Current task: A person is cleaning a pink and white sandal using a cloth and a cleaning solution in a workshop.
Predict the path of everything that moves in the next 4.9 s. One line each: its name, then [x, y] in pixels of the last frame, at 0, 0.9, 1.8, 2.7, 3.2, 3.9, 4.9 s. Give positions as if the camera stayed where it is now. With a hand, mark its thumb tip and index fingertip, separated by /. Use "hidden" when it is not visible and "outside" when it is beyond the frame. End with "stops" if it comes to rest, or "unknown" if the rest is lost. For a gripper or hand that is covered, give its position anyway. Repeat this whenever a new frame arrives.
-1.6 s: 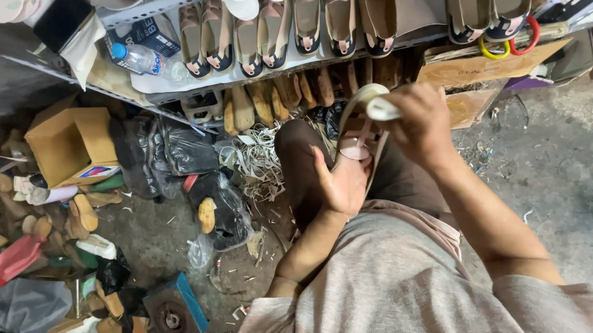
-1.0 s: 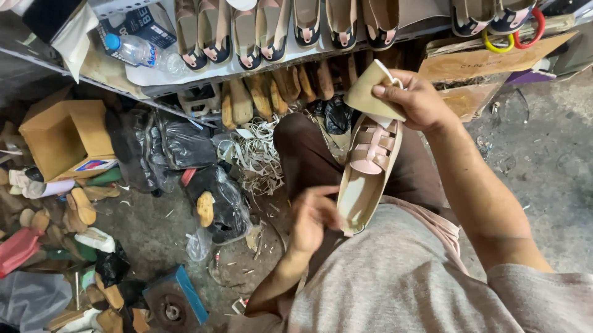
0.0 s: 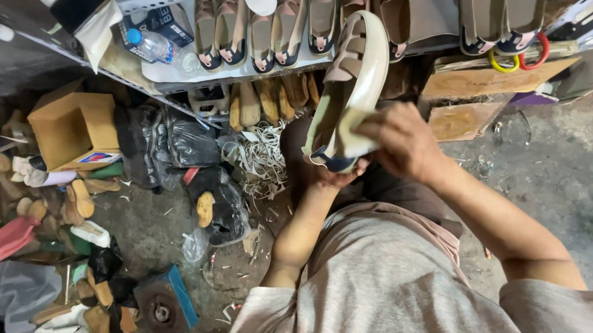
pink and white sandal with navy heel: [350, 93] [361, 71] [376, 100] [365, 96] [360, 89] [363, 88] [338, 79]
folded beige cleaning cloth: [357, 132] [385, 107] [392, 143] [374, 121] [368, 118] [364, 118] [379, 138]
left hand: [316, 150]/[365, 134] [341, 108]/[366, 106] [353, 117]/[382, 122] [340, 118]/[372, 126] [335, 118]/[367, 123] [343, 112]/[364, 108] [329, 104]/[351, 92]
right hand: [377, 141]/[363, 126] [399, 125]/[379, 111] [394, 157]/[389, 134] [382, 136]/[374, 120] [379, 129]/[372, 119] [371, 138]/[360, 119] [372, 140]/[381, 132]

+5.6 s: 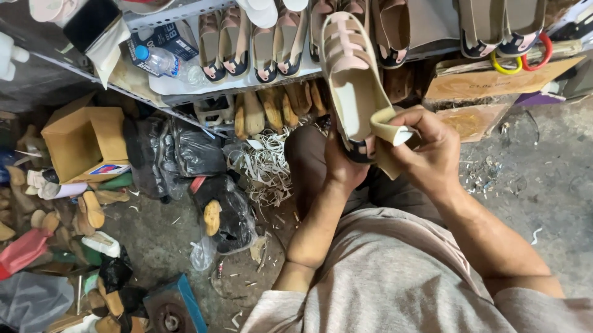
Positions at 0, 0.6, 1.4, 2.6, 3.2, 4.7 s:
pink and white sandal with navy heel: [355, 88] [351, 89] [365, 88] [363, 90] [371, 86] [409, 87]
folded beige cleaning cloth: [389, 137] [408, 136] [370, 144] [379, 152] [391, 160] [411, 146]
left hand: [333, 111]/[353, 99] [327, 116]/[371, 122] [340, 118]/[371, 120] [344, 97]/[362, 87] [367, 104]/[355, 91] [387, 128]/[384, 100]
right hand: [386, 142]/[389, 132] [403, 138]/[404, 129] [374, 141]/[366, 139] [392, 148]/[386, 143] [401, 162]/[395, 152] [409, 146]/[411, 137]

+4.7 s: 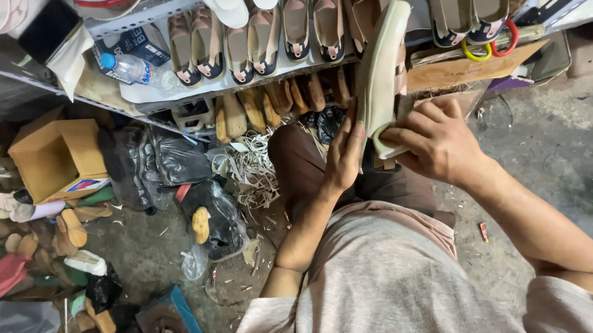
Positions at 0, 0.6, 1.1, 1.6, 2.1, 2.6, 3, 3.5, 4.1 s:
pink and white sandal with navy heel: [382, 83] [376, 81] [370, 79] [361, 75] [353, 79] [362, 71] [362, 80] [350, 74] [340, 81]
folded beige cleaning cloth: [388, 142] [384, 132] [391, 132] [381, 125] [404, 113] [387, 121] [410, 113] [375, 129] [379, 145]
left hand: [364, 126]/[358, 97] [354, 132]/[351, 102] [349, 127]/[345, 95] [353, 128]/[339, 96] [343, 125]/[330, 97] [352, 127]/[335, 95] [349, 128]/[335, 97] [347, 127]/[335, 94] [335, 125]/[322, 100]
right hand: [387, 141]/[387, 132] [381, 143]/[382, 128] [402, 129]/[391, 122] [373, 130]/[371, 121] [395, 108]/[401, 97] [368, 125]/[375, 114] [399, 108]/[407, 103] [377, 131]/[371, 123] [386, 144]/[378, 137]

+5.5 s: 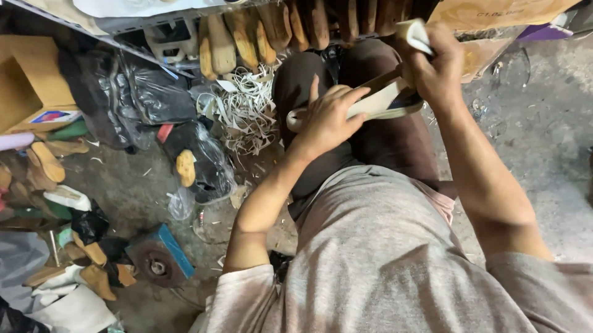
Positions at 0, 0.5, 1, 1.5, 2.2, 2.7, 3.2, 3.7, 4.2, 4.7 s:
pink and white sandal with navy heel: [363, 104] [364, 95] [364, 96] [364, 95] [362, 95] [361, 91] [361, 91] [362, 90] stops
folded beige cleaning cloth: [414, 38] [379, 108] [397, 99] [373, 113] [425, 72] [370, 98] [376, 97] [386, 100] [375, 98] [363, 107]
left hand: [367, 115]/[368, 90] [367, 113]/[376, 97] [365, 109]/[374, 94] [366, 108]/[379, 90] [362, 102]/[374, 89] [364, 106]/[375, 91] [363, 104]/[376, 87] [365, 100]/[377, 86] [365, 91]/[375, 94] [355, 89]/[371, 91]
right hand: [408, 45]/[412, 46] [389, 117]/[384, 104] [404, 108]/[397, 93] [388, 119]/[379, 99] [422, 70]/[423, 79] [382, 107]/[375, 90] [386, 104]/[377, 94] [401, 100]/[388, 90] [379, 101]/[379, 90] [376, 110]/[372, 98]

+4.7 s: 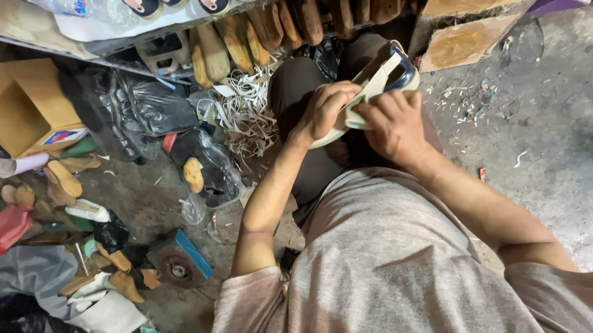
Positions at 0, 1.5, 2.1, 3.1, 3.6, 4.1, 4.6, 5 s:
pink and white sandal with navy heel: [359, 100] [359, 99] [360, 98] [348, 101] [328, 84] [322, 61] [316, 49] [315, 39]
folded beige cleaning cloth: [358, 115] [404, 86] [409, 80] [417, 37] [418, 38] [371, 55] [435, 14] [413, 37]
left hand: [347, 97]/[365, 97] [359, 93]/[363, 96] [358, 90]/[347, 103] [347, 134]/[360, 117] [325, 102]/[328, 74] [350, 67]/[333, 50] [318, 56]/[316, 37] [299, 39]/[327, 31]
right hand: [371, 117]/[366, 105] [407, 97]/[407, 78] [411, 81]/[414, 76] [409, 40]/[409, 44] [413, 36]/[412, 34] [385, 63]/[381, 41] [431, 23]/[428, 11] [412, 39]/[403, 42]

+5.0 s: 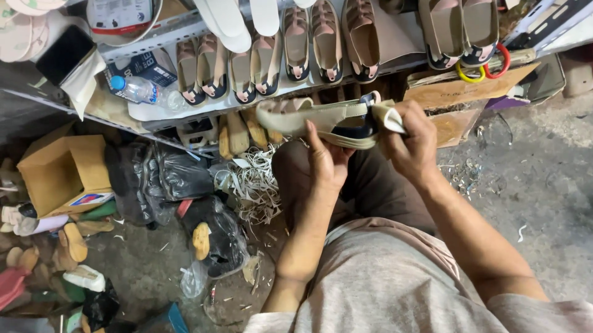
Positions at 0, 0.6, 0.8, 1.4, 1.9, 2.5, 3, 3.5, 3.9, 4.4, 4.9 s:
pink and white sandal with navy heel: [320, 120] [318, 114] [318, 109] [312, 106] [322, 108] [327, 114] [333, 115] [333, 116] [329, 115] [338, 116] [339, 116]
folded beige cleaning cloth: [387, 117] [368, 136] [370, 132] [371, 153] [356, 155] [350, 157] [346, 159] [348, 152] [355, 169] [354, 147] [358, 154]
left hand: [309, 120]/[328, 116] [312, 113]/[326, 115] [314, 114]/[325, 111] [303, 113]/[320, 111] [307, 117]/[332, 110] [307, 125]/[340, 119] [314, 127]/[346, 123] [312, 129]/[341, 126] [305, 129]/[349, 131] [312, 141]/[343, 140] [310, 149]/[340, 145]
right hand: [387, 119]/[381, 121] [371, 144]/[369, 131] [378, 149]/[367, 133] [369, 164]/[362, 151] [360, 158]/[353, 148] [349, 162]/[344, 147] [350, 163]/[346, 148] [348, 155]/[345, 141] [356, 173]/[351, 163] [355, 154]/[352, 141] [358, 166]/[353, 152]

